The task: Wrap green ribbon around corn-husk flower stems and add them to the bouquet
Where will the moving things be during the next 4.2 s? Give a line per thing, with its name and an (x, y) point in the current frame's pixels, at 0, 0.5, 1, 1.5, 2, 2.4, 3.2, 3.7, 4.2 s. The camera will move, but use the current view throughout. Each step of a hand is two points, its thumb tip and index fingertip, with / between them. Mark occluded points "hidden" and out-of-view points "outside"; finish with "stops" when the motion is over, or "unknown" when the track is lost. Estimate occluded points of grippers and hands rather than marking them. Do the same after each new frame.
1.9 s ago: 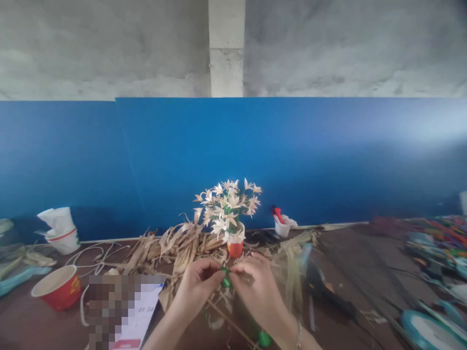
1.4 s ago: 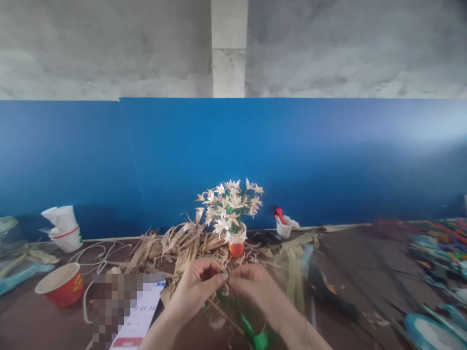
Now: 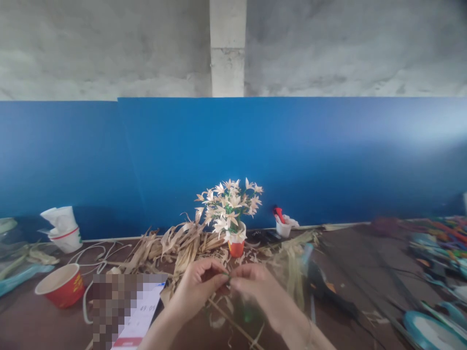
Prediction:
green satin ribbon: (247, 311) (228, 285) (241, 311) (239, 299) (244, 296) (251, 308) (267, 328) (270, 332) (268, 333)
corn-husk flower with stem: (227, 276) (226, 271) (225, 269) (226, 266) (226, 265) (227, 266) (227, 268) (222, 275) (226, 270)
left hand: (230, 277)/(227, 278) (231, 268)/(226, 276) (230, 271)/(227, 275) (225, 268)/(225, 253) (230, 269)/(227, 268) (227, 270)/(227, 273) (229, 275)/(234, 279) (226, 275)/(231, 272) (223, 271)/(228, 275)
right hand: (231, 281)/(230, 288) (237, 274)/(231, 279) (233, 277)/(229, 277) (237, 268)/(234, 273) (230, 271)/(229, 275) (239, 260)/(231, 257) (232, 266)/(229, 267) (235, 271)/(234, 276) (232, 270)/(232, 277)

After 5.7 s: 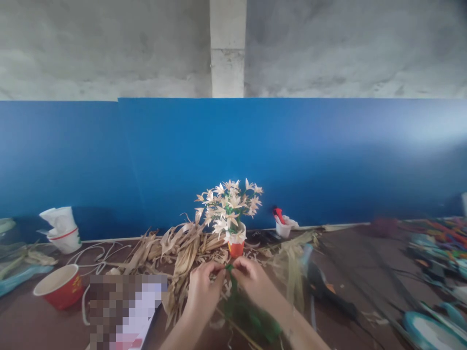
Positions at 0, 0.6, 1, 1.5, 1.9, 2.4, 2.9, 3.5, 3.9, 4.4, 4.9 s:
green satin ribbon: (248, 313) (253, 312) (258, 307) (255, 308) (246, 310) (247, 312) (246, 310) (246, 312) (252, 311) (257, 303) (242, 298)
corn-husk flower with stem: (217, 273) (218, 274) (222, 273) (200, 275) stops
black hot glue gun: (326, 291) (326, 291) (324, 289) (289, 288) (254, 287) (257, 287) (256, 286) (254, 288) (268, 282) (297, 288) (326, 295)
left hand: (222, 271)/(227, 271) (224, 272)/(228, 274) (228, 273)/(229, 283) (231, 273)/(229, 285) (232, 274)/(230, 287) (233, 274)/(229, 288) (233, 275)/(230, 286) (234, 275)/(231, 288) (231, 276)/(230, 289) (232, 277)/(232, 290) (229, 277)/(232, 285)
right hand: (233, 271)/(232, 277) (238, 274)/(235, 278) (333, 295)/(322, 281) unknown

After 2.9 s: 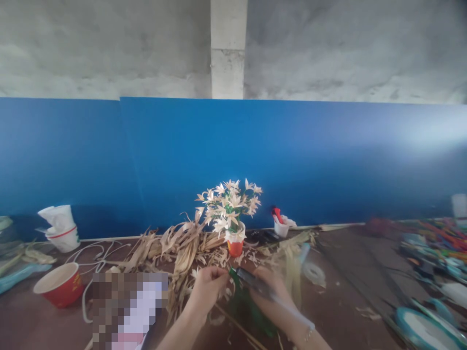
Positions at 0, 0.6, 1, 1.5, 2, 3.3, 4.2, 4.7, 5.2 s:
green satin ribbon: (245, 307) (245, 309) (251, 308) (256, 301) (241, 296) (253, 315) (245, 302) (238, 294) (263, 285)
corn-husk flower with stem: (197, 274) (197, 274) (197, 275) (198, 275) (197, 275) (227, 276) (230, 263) (222, 272) (227, 278)
black hot glue gun: (255, 283) (254, 286) (267, 279) (295, 286) (323, 292) stops
left hand: (233, 273)/(230, 284) (234, 273)/(230, 286) (231, 274)/(230, 286) (232, 275)/(231, 288) (228, 275)/(232, 283) (229, 278)/(237, 283) (233, 265)/(232, 271) (234, 280)/(229, 292) (231, 285)/(229, 298)
right hand: (254, 289)/(252, 292) (252, 287)/(252, 290) (259, 278)/(258, 281) unknown

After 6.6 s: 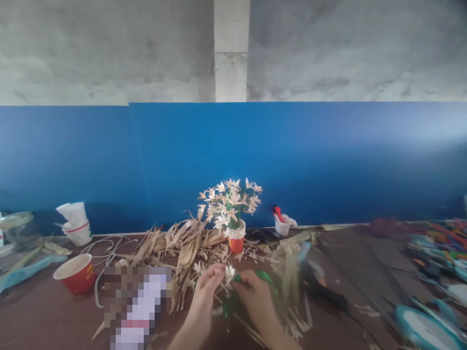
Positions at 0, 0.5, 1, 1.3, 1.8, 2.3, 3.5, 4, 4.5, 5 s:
green satin ribbon: (238, 288) (236, 291) (232, 300) (237, 291) (238, 277) (240, 276) (238, 275) (228, 290) (228, 294) (223, 287)
corn-husk flower with stem: (230, 273) (227, 279) (221, 289) (229, 271) (231, 278) (232, 269) (214, 264) (207, 262) (207, 264) (202, 268)
scissors: hidden hidden hidden hidden hidden hidden (244, 285) (246, 282) (243, 277) (240, 269)
left hand: (223, 270)/(224, 273) (223, 271)/(223, 274) (224, 277)/(227, 278) (218, 269)/(218, 282) (231, 274)/(235, 286) (228, 271)/(227, 284) (221, 269)/(219, 274) (216, 266)/(213, 265) (217, 267)/(214, 265) (214, 267)/(209, 268)
right hand: (234, 283)/(235, 289) (232, 288)/(233, 293) (228, 294)/(228, 299) (239, 278)/(239, 285) (239, 282)/(239, 290) (240, 276)/(242, 287) (239, 274)/(235, 276) (246, 290)/(245, 287) (261, 288)/(250, 273) (245, 280)/(241, 268)

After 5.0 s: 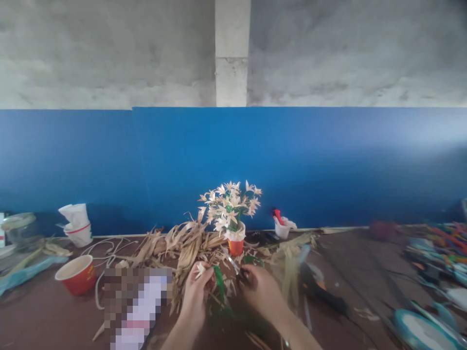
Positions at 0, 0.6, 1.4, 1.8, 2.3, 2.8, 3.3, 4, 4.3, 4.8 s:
green satin ribbon: (223, 290) (233, 283) (226, 274) (219, 279) (227, 269) (233, 268) stops
corn-husk flower with stem: (201, 270) (217, 275) (216, 275) (217, 277) (218, 277) (224, 288) (226, 288) stops
scissors: (239, 271) (244, 273) (234, 315) (237, 314) (239, 312) (234, 299) (233, 297) stops
left hand: (214, 269)/(208, 270) (221, 273)/(218, 268) (215, 267)/(212, 267) (217, 268)/(214, 267) (216, 268)/(213, 271) (226, 276)/(220, 279) (223, 274)/(219, 278) (225, 276)/(220, 280) stops
right hand: (245, 283)/(241, 271) (250, 283)/(243, 264) (236, 336)/(228, 312) (226, 306)/(225, 311) (227, 308)/(227, 309) (224, 310)/(221, 301) (229, 307)/(223, 303) (228, 307)/(224, 300) (229, 309)/(225, 299) (226, 305)/(224, 305)

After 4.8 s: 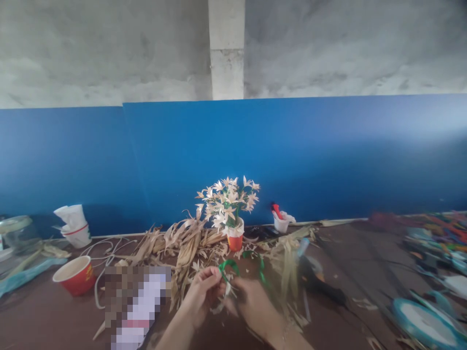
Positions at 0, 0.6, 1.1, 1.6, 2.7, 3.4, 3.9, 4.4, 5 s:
green satin ribbon: (233, 264) (232, 266) (231, 270) (262, 270) (261, 253) (267, 261) stops
left hand: (223, 272)/(219, 279) (223, 273)/(220, 280) (223, 274)/(220, 282) (224, 274)/(220, 280) (198, 259)/(198, 262) (190, 269)/(194, 258) (185, 268)/(190, 258) (204, 281)/(213, 273) unknown
right hand: (226, 300)/(224, 300) (224, 301)/(225, 302) (223, 305)/(224, 301) (225, 302)/(228, 297) (268, 280)/(270, 269) (235, 288)/(231, 292) (243, 274)/(238, 275) (272, 237)/(270, 243) (259, 224)/(261, 221)

